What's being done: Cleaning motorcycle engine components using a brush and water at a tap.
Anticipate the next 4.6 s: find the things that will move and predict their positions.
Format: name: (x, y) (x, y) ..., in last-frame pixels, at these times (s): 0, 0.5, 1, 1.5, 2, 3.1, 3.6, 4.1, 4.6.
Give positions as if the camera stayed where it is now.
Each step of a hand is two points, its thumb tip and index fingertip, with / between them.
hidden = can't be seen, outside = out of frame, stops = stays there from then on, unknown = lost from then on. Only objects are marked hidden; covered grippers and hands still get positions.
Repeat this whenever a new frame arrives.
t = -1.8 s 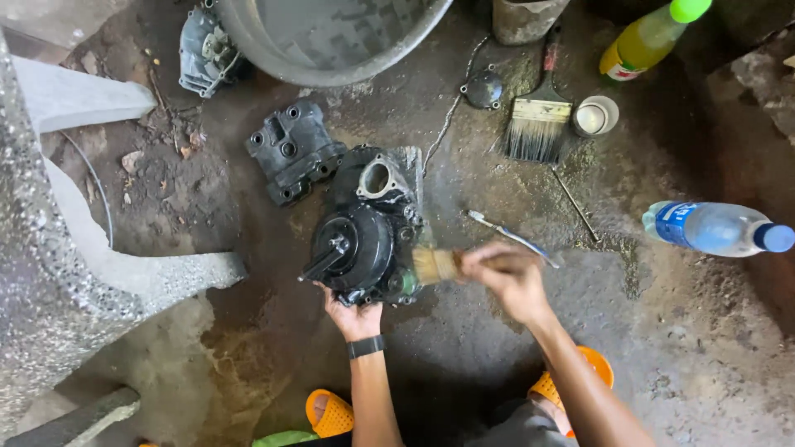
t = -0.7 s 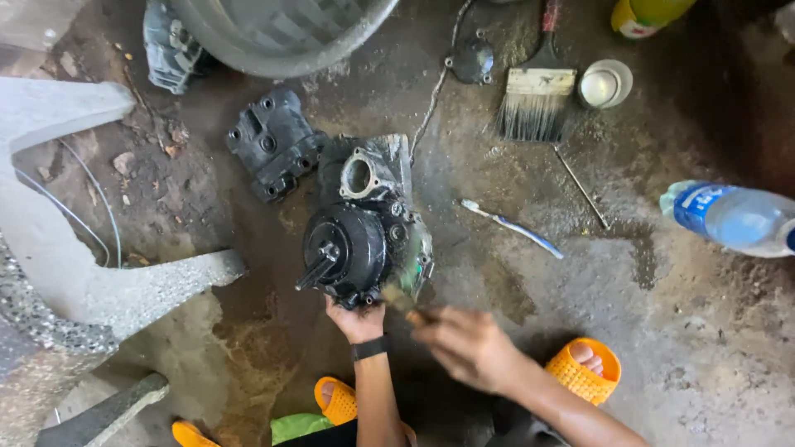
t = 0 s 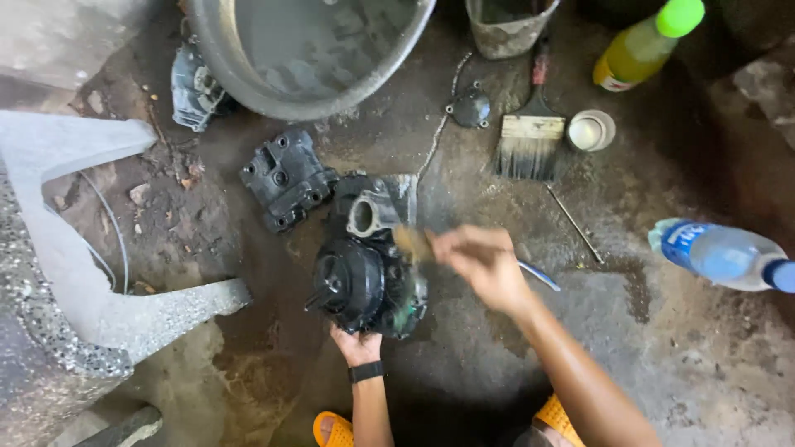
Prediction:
large black engine clutch cover: (369, 258) (370, 258) (295, 239) (277, 246) (278, 230) (278, 242) stops
small wooden-handled paintbrush: (430, 246) (400, 183) (457, 109) outside (361, 242) (384, 232) (363, 234) (373, 230) (365, 241)
left hand: (332, 305)/(344, 286) (324, 308)/(339, 287) (226, 237)/(259, 241) (230, 213)/(258, 230) (220, 190)/(253, 202) (191, 211)/(231, 216) (186, 214)/(222, 210) (192, 225)/(234, 226) (191, 223)/(227, 220)
right hand: (445, 256)/(436, 248) (402, 193)/(396, 187) (466, 116)/(463, 105) outside (379, 265)/(351, 247) (396, 235)/(392, 227) (394, 269)/(364, 257) (372, 225)/(369, 220) (358, 255)/(344, 242)

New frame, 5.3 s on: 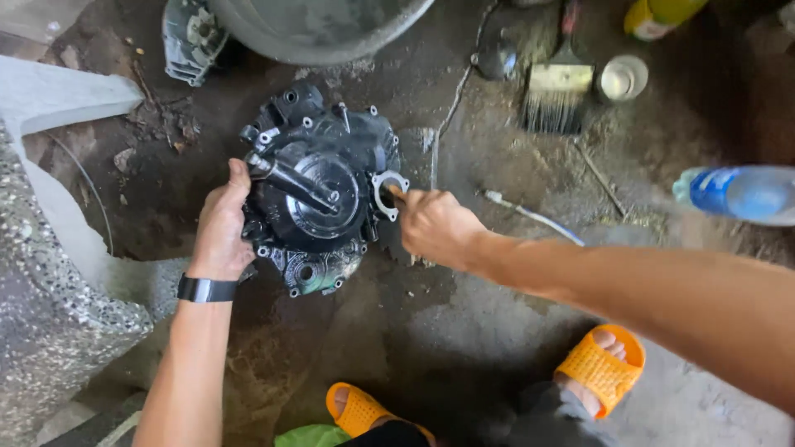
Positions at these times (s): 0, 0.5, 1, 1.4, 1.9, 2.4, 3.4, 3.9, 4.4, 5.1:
large black engine clutch cover: (320, 196) (326, 194) (323, 199) (326, 197) (323, 200) (322, 201) (318, 206) (337, 193) (334, 193) (344, 187)
small wooden-handled paintbrush: (397, 194) (412, 202) (406, 201) (402, 200) (397, 199) (407, 202) (480, 222) (425, 200) (480, 209) (431, 193)
left hand: (235, 158)/(271, 180) (246, 172)/(283, 180) (236, 170)/(272, 174) (235, 172)/(273, 176) (231, 175)/(267, 176) (229, 179)/(260, 176) (228, 206)/(232, 207) (244, 164)/(281, 172) (245, 165)/(277, 175) (258, 145)/(288, 162)
right hand: (424, 216)/(422, 201) (423, 199)/(427, 216) (423, 226)/(422, 228) (412, 224)/(416, 220) (419, 234)/(421, 232) (414, 220)/(431, 216) (492, 246)/(480, 227) (456, 226)/(429, 194) (492, 226)/(484, 211) (464, 219)/(446, 183)

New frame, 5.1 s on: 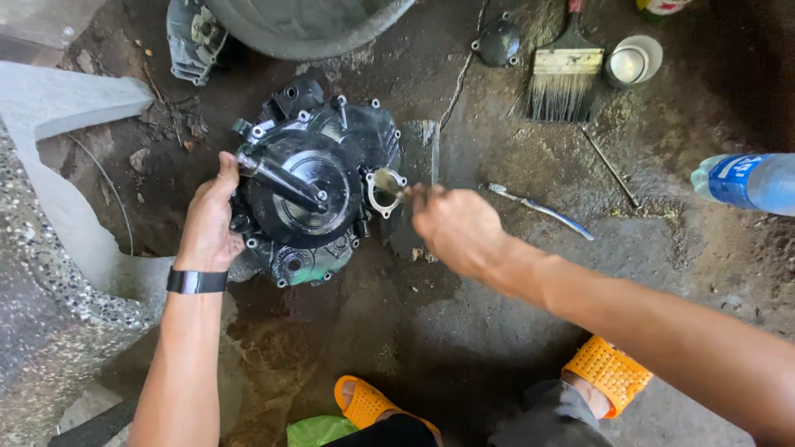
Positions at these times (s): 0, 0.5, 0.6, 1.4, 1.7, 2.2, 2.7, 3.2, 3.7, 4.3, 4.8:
small wooden-handled paintbrush: (407, 191) (399, 191) (395, 188) (395, 188) (396, 188) (400, 186) (394, 189) (401, 192) (398, 199) (374, 235) (369, 216)
left hand: (226, 155)/(261, 168) (219, 160)/(255, 167) (219, 158)/(256, 167) (233, 155)/(269, 165) (230, 158)/(268, 165) (228, 167)/(266, 176) (223, 167)/(258, 171) (228, 165)/(264, 170) (231, 167)/(264, 175) (215, 171)/(250, 168) (218, 170)/(261, 172)
right hand: (441, 216)/(423, 180) (434, 225)/(431, 223) (426, 211)/(424, 211) (420, 189)/(403, 193) (426, 208)/(426, 197) (402, 186)/(420, 195) (413, 223)/(414, 215) (418, 210)/(400, 208) (429, 228)/(422, 209) (405, 252)/(381, 220) (408, 221)/(388, 201)

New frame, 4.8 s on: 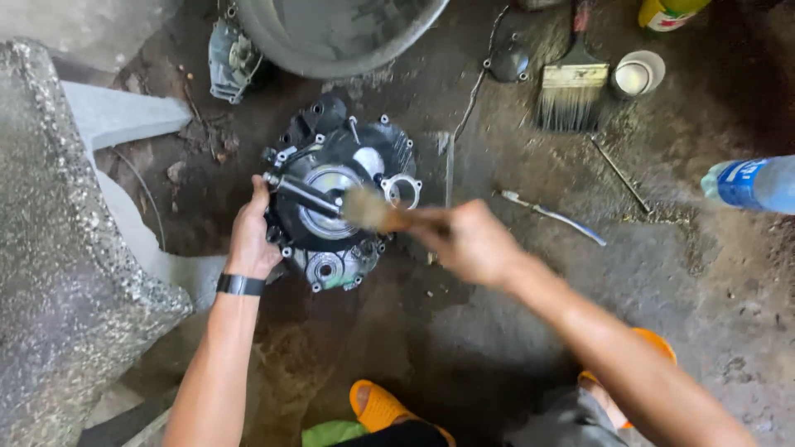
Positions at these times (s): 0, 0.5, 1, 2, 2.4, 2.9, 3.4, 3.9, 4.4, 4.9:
large black engine clutch cover: (340, 202) (337, 206) (333, 210) (336, 221) (327, 217) (327, 220) (331, 223) (346, 204) (326, 159) (334, 166)
small wooden-handled paintbrush: (391, 217) (422, 169) (417, 144) (437, 169) (432, 183) (402, 195) (421, 179) (490, 186) (457, 213) (435, 231)
left hand: (255, 175)/(292, 178) (255, 186)/(292, 189) (253, 202)/(283, 206) (260, 222)/(273, 223) (247, 219)/(271, 214) (241, 216)/(278, 218) (249, 216)/(284, 223) (258, 187)/(291, 190) (212, 166)/(270, 154) (220, 179)/(276, 166)
right hand: (428, 223)/(409, 204) (437, 174)/(426, 157) (435, 162)/(417, 141) (457, 195)/(440, 184) (477, 198)/(460, 194) (447, 194)/(411, 187) (469, 183)/(423, 174) (511, 208)/(498, 183) (474, 229)/(472, 209) (453, 244)/(451, 229)

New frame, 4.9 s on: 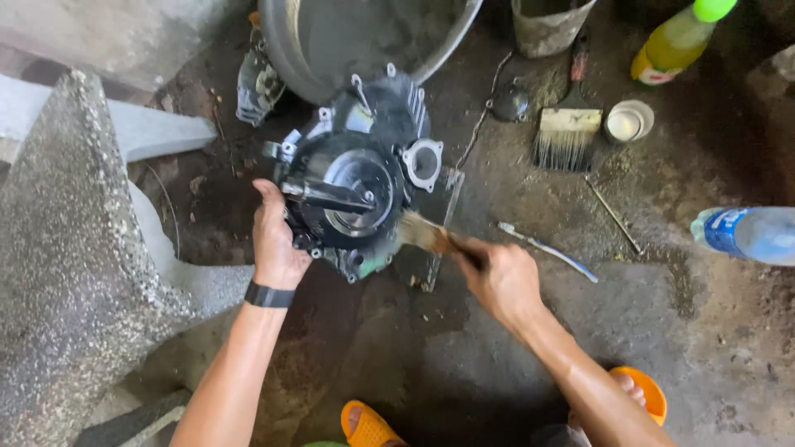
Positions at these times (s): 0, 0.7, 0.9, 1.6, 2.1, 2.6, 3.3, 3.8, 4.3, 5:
large black engine clutch cover: (355, 176) (390, 209) (372, 189) (362, 210) (364, 207) (360, 205) (363, 204) (366, 208) (363, 204) (367, 198)
small wooden-handled paintbrush: (442, 242) (524, 262) (492, 277) (404, 273) (406, 274) (398, 272) (404, 269) (405, 272) (442, 263) (431, 239)
left hand: (256, 180)/(304, 172) (374, 221)/(374, 218) (296, 196)/(333, 187) (286, 249)/(313, 230) (287, 249)/(308, 232) (283, 247)/(307, 232) (287, 245)/(309, 228) (291, 241)/(316, 225) (288, 240)/(314, 223) (294, 234)/(317, 217)
right hand: (458, 255)/(457, 241) (529, 293)/(531, 283) (492, 294)/(499, 289) (426, 280)/(410, 240) (429, 276)/(414, 233) (433, 276)/(415, 235) (430, 280)/(415, 236) (433, 285)/(415, 245) (462, 284)/(456, 258) (447, 263)/(435, 244)

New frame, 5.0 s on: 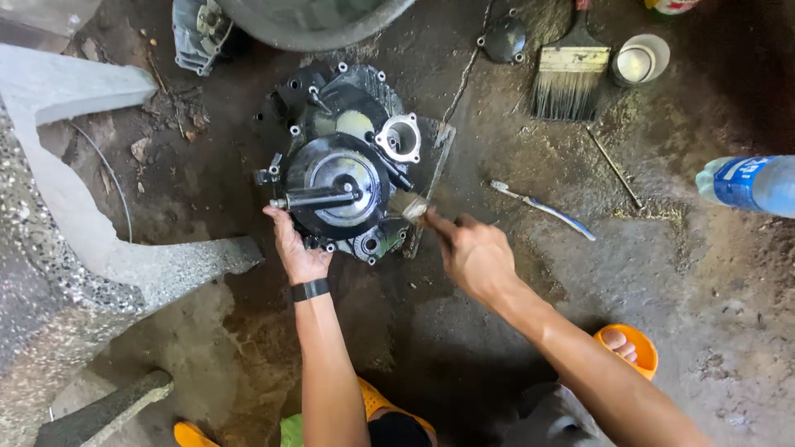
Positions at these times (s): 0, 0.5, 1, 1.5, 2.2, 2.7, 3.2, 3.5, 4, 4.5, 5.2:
large black engine clutch cover: (345, 166) (350, 167) (389, 141) (397, 96) (411, 78) (398, 218) (417, 194) (414, 194) (433, 231) (435, 247) (446, 260)
small wooden-handled paintbrush: (422, 212) (493, 251) (548, 167) (638, 200) (571, 173) (511, 148) (549, 173) (559, 176) (579, 179) (584, 189) (631, 213)
left hand: (264, 214)/(290, 191) (269, 207)/(295, 184) (293, 200)/(331, 164) (252, 232)/(321, 152) (418, 217)/(405, 171) (425, 306)/(402, 296) (392, 323)/(377, 268) (329, 244)/(301, 196) (354, 309)/(364, 300) (330, 364)/(316, 270) (338, 363)/(310, 287)
right hand: (442, 238)/(427, 217) (506, 272)/(504, 247) (511, 190)/(493, 176) (521, 221)/(531, 181) (499, 197)/(496, 172) (503, 153)/(489, 180) (498, 201)/(506, 196) (499, 202)/(506, 195) (516, 209)/(509, 186) (518, 216)/(512, 196) (551, 239)/(543, 216)

